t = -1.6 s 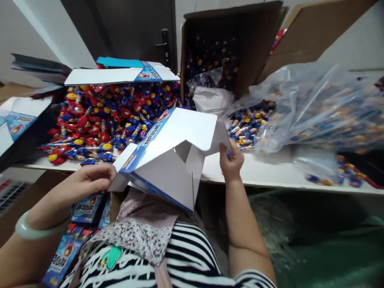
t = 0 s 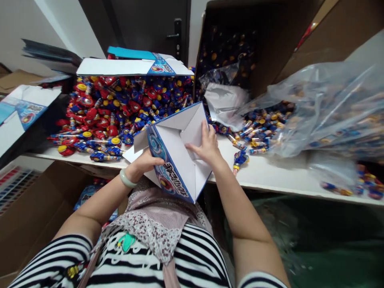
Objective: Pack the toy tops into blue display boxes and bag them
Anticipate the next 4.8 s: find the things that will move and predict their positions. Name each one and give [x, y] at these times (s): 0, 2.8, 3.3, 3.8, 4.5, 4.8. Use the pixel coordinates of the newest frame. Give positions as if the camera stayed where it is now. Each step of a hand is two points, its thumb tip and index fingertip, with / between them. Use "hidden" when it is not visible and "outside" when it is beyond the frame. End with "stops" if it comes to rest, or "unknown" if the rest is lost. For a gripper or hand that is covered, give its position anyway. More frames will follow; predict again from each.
blue display box: [177, 152] [177, 127] [183, 128] [175, 128] [181, 135] [179, 142]
left hand: [166, 163]/[171, 150] [147, 142]/[150, 139] [154, 134]/[162, 136] [162, 135]/[160, 129] [164, 141]/[165, 133] [168, 144]/[172, 140]
right hand: [184, 144]/[203, 121] [209, 139]/[216, 136] [206, 140]/[197, 137] unknown

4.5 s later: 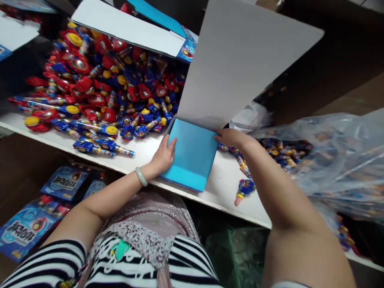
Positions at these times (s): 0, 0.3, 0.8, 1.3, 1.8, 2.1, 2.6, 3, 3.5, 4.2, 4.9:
blue display box: [195, 148] [188, 154] stops
red toy top: hidden hidden hidden [144, 88] [164, 86] [192, 121] [189, 126] stops
red toy top: hidden hidden hidden [123, 82] [94, 84] [96, 89] [152, 118] [159, 120] [196, 134] [183, 140] [181, 138]
red toy top: hidden hidden hidden hidden hidden hidden hidden hidden [98, 98] [117, 105] [191, 151]
left hand: [173, 149]/[175, 138] [175, 151]/[179, 146] [137, 103]/[140, 100] [139, 98]/[133, 91] [104, 92]/[91, 74] [104, 99]/[89, 76] [157, 129]/[151, 106] [162, 130]/[159, 108] [122, 105]/[113, 101] [124, 117]/[115, 94] unknown
right hand: [215, 138]/[215, 139] [193, 142]/[191, 136] [166, 125]/[164, 124] [143, 96]/[153, 91] [161, 86]/[160, 77] [193, 111]/[192, 108] [182, 125]/[181, 123] [179, 128]/[179, 124] [187, 137]/[199, 128] [180, 144]/[184, 135] [182, 154]/[201, 142]

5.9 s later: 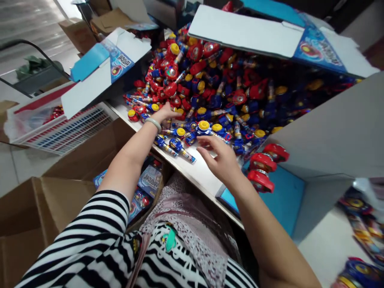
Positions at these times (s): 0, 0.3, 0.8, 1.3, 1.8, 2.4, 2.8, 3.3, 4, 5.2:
red toy top: [170, 108] [189, 101] [292, 221] [261, 198] [257, 207] [254, 204] [244, 208] [248, 213] stops
blue toy top: hidden hidden [189, 138] [194, 134] [218, 169] [218, 167] [222, 167] outside [300, 177] [317, 181]
blue toy top: hidden hidden hidden hidden hidden hidden hidden [203, 151] [221, 128] [334, 196]
left hand: [179, 114]/[174, 105] [196, 110]/[190, 90] [197, 143]/[193, 132] [199, 135]/[195, 124] [220, 174]/[220, 157] [220, 170]/[222, 156] [228, 169]/[229, 152] [217, 164]/[214, 149] [232, 141]/[230, 114] [235, 140]/[242, 139]
right hand: [198, 148]/[195, 139] [201, 129]/[216, 109] [311, 210]/[298, 202] [252, 203]/[253, 186] [246, 209]/[252, 194] [243, 208]/[247, 193] [233, 213]/[246, 189] [329, 192]/outside [290, 179]/[297, 162] [330, 202]/[338, 183]

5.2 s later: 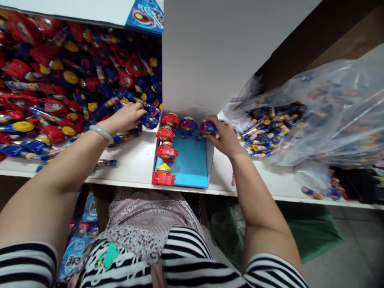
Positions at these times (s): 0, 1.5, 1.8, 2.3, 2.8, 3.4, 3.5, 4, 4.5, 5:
blue toy top: [146, 117] [190, 138] stops
blue toy top: hidden [150, 116] [212, 145] [204, 159] [197, 155] [189, 158] stops
blue toy top: hidden hidden hidden hidden [119, 114] [110, 114] [135, 122] [247, 140] [206, 145] [207, 143]
left hand: [140, 119]/[147, 116] [136, 115]/[131, 109] [185, 139]/[182, 130] [140, 123]/[137, 120] [126, 128]/[125, 113] [102, 111]/[97, 98] [132, 119]/[129, 99] [208, 149]/[213, 128] [189, 149]/[199, 141] [180, 138]/[186, 131]
right hand: [206, 134]/[205, 119] [186, 155]/[202, 118] [207, 150]/[231, 129] [202, 163]/[210, 144] [191, 162]/[191, 145] [190, 167]/[191, 145] [200, 165]/[204, 140] [227, 144]/[250, 124] [204, 150]/[201, 136] [224, 130]/[231, 126]

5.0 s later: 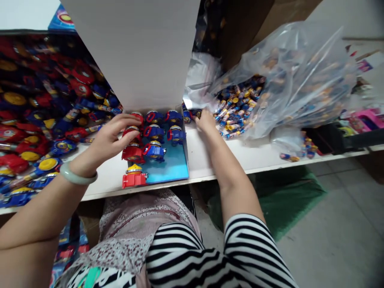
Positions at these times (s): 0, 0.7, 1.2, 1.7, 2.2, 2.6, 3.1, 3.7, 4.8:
blue toy top: [196, 115] [240, 137] [156, 168] [156, 172] stops
red toy top: hidden hidden hidden hidden hidden [41, 108] [191, 151] [177, 149] [177, 149]
red toy top: hidden hidden hidden hidden [18, 132] outside [59, 134] [150, 131] [190, 159]
left hand: [138, 132]/[143, 124] [115, 145]/[117, 138] [90, 156]/[95, 151] [25, 137]/[31, 133] [23, 146]/[34, 133] outside [81, 156]/[70, 147] [152, 177]/[152, 165] [147, 178]/[155, 166]
right hand: [196, 116]/[202, 110] [227, 143]/[240, 120] [166, 176]/[148, 167] [129, 166]/[109, 150] [67, 132]/[63, 126] [40, 111]/[34, 97] [193, 157]/[195, 140] [174, 167]/[180, 129] [182, 170]/[174, 157]

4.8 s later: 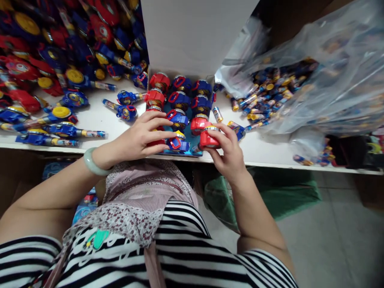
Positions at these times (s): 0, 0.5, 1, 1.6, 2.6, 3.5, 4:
red toy top: [210, 138] [202, 143] stops
left hand: [168, 145]/[178, 135] outside [145, 73]/[144, 32] [148, 118]/[149, 95] [149, 113]/[150, 92] [137, 113]/[141, 94] [169, 52]/[165, 45]
right hand: [203, 146]/[201, 129] [291, 27]/[277, 14] [234, 93]/[233, 60] [215, 122]/[213, 100] [214, 125]/[216, 106] [201, 160]/[203, 141] [202, 160]/[214, 137]

